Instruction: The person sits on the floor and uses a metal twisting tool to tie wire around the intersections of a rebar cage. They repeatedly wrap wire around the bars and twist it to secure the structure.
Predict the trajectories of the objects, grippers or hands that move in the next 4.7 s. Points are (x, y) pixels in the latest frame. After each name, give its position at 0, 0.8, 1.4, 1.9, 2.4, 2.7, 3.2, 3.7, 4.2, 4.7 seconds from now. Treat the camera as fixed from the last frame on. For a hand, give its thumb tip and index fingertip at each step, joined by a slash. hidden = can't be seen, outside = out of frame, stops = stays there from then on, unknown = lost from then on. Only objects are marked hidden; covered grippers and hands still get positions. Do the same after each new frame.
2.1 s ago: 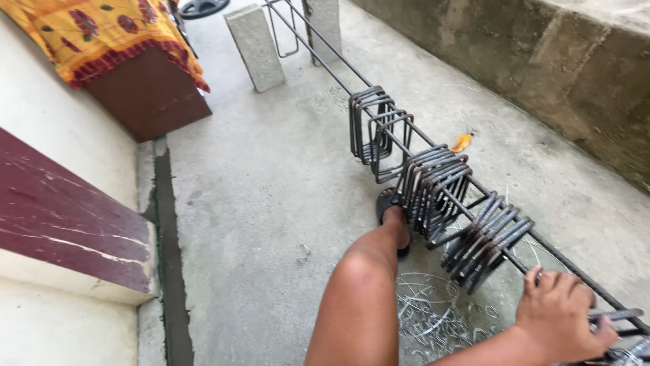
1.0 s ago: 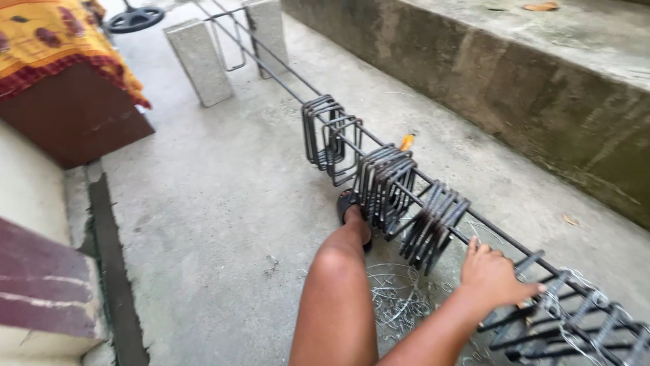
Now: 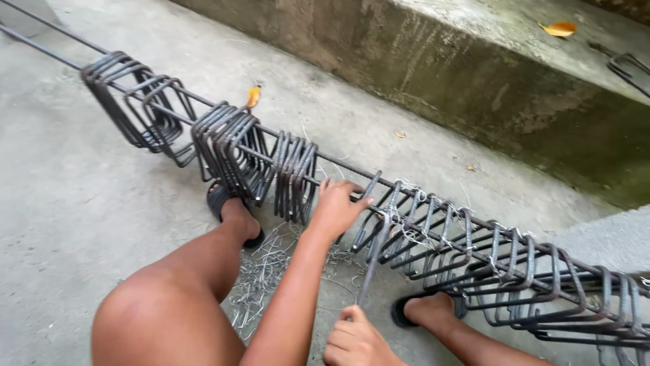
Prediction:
T-handled metal twisting hook: (367, 285) (347, 284) (345, 284) (344, 283) (343, 286) (345, 280) (346, 279) (360, 278) (364, 286) (404, 286)
left hand: (371, 201)/(362, 195) (359, 199)/(357, 197) (357, 198)/(356, 197) (357, 198)/(356, 196) (357, 197)/(354, 197) (357, 197)/(354, 197) (358, 197)/(355, 199) (350, 199)/(357, 199) (347, 199)/(356, 200) (357, 201)/(358, 197)
right hand: (418, 304)/(431, 303) (309, 346)/(315, 348) (308, 343)/(316, 338) (308, 355)/(318, 334) (307, 357)/(314, 337) (310, 343)/(323, 334) (316, 348)/(326, 334) (350, 348)/(355, 346) (401, 321)/(407, 324) (468, 323)/(451, 342)

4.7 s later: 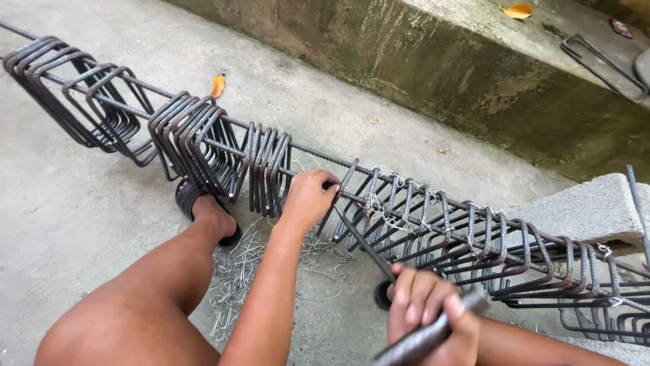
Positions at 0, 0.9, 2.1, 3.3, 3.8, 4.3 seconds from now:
T-handled metal twisting hook: (386, 270) (345, 258) (363, 274) (383, 252) (379, 256) (375, 261)
left hand: (333, 189)/(334, 185) (327, 192)/(335, 192) (330, 216)/(324, 198) (319, 199)/(335, 145) (332, 212)/(347, 155) (334, 213)/(351, 156)
right hand: (449, 301)/(434, 320) (347, 287)/(340, 295) (373, 320)/(367, 267) (400, 302)/(388, 285) unknown

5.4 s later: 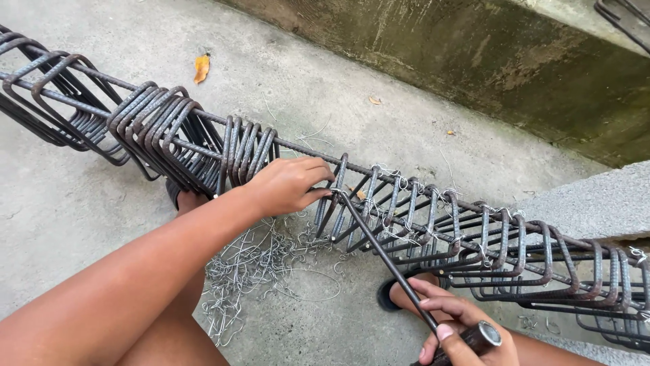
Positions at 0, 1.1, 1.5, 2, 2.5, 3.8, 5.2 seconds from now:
T-handled metal twisting hook: (400, 279) (394, 282) (394, 280) (381, 281) (404, 272) (445, 189) (410, 145)
left hand: (328, 192)/(328, 179) (317, 191)/(322, 193) (333, 181)/(342, 178) (320, 192)/(330, 183) (323, 217)/(346, 175) (331, 224)/(348, 153) (331, 223)/(350, 150)
right hand: (442, 333)/(426, 310) (430, 348)/(413, 337) (432, 345)/(415, 335) (408, 350)/(397, 342) (445, 326)/(432, 319) (523, 139)/(508, 160) (474, 79)/(471, 94)

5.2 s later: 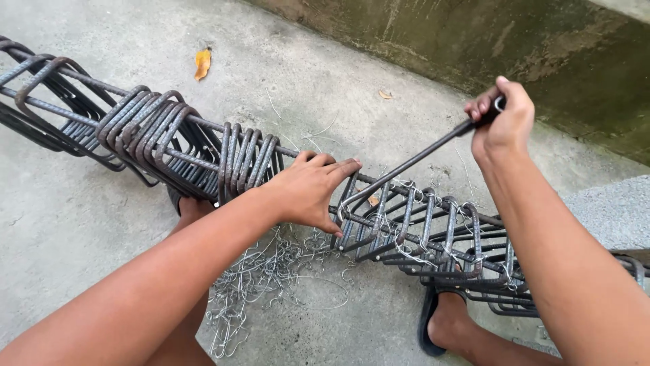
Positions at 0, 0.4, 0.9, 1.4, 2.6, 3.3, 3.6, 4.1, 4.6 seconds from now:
T-handled metal twisting hook: (427, 153) (374, 118) (303, 116) (295, 81) (320, 292) (345, 276) (336, 275) (319, 302) outside
left hand: (340, 240)/(361, 159) (342, 242)/(363, 163) (341, 246)/(363, 166) (345, 227)/(356, 171) (300, 234)/(317, 164) (335, 240)/(356, 163) (329, 244)/(365, 169) (337, 241)/(367, 165) (319, 227)/(336, 150)
right hand: (503, 79)/(499, 96) outside/(414, 34) (244, 24)/(242, 31) (276, 6)/(267, 52) outside (365, 347)/(348, 326) (346, 350)/(337, 329) outside (273, 360)/outside

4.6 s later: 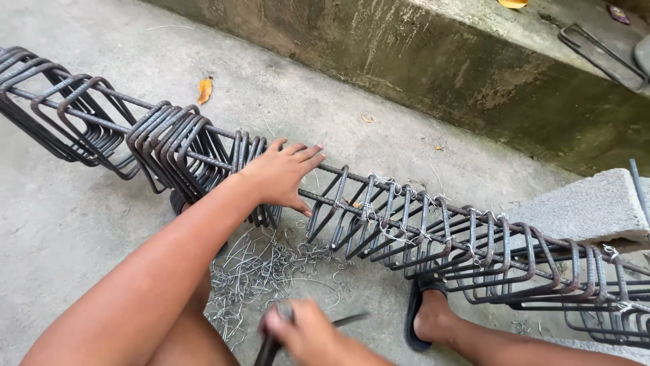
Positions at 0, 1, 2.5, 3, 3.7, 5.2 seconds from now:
T-handled metal twisting hook: (305, 330) (404, 314) (412, 151) (412, 154) (385, 176) (398, 169)
left hand: (311, 216)/(324, 152) (328, 227)/(351, 161) (339, 213)/(325, 159) (324, 209)/(306, 156) (231, 151)/(203, 147) (222, 150)/(203, 158)
right hand: (274, 326)/(274, 338) (401, 326)/(403, 323) (399, 149)/(376, 145) (404, 156)/(381, 153) (374, 177)/(356, 184) (388, 171)/(368, 166)

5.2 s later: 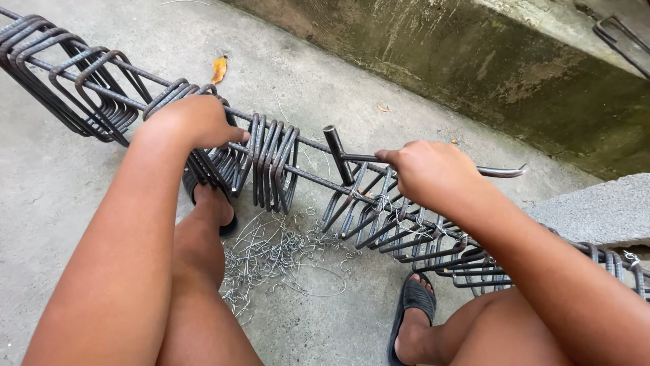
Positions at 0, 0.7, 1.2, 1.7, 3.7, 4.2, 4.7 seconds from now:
T-handled metal twisting hook: (416, 164) (446, 141) outside outside hidden hidden (590, 131)
left hand: (237, 134)/(217, 141) (323, 216)/(302, 206) (348, 206)/(333, 213) (346, 207)/(325, 219) (334, 224)/(355, 157) (336, 225)/(357, 156) (338, 225)/(352, 154)
right hand: (406, 166)/(384, 159) (435, 142)/(425, 128) outside outside (598, 338)/(591, 312) unknown

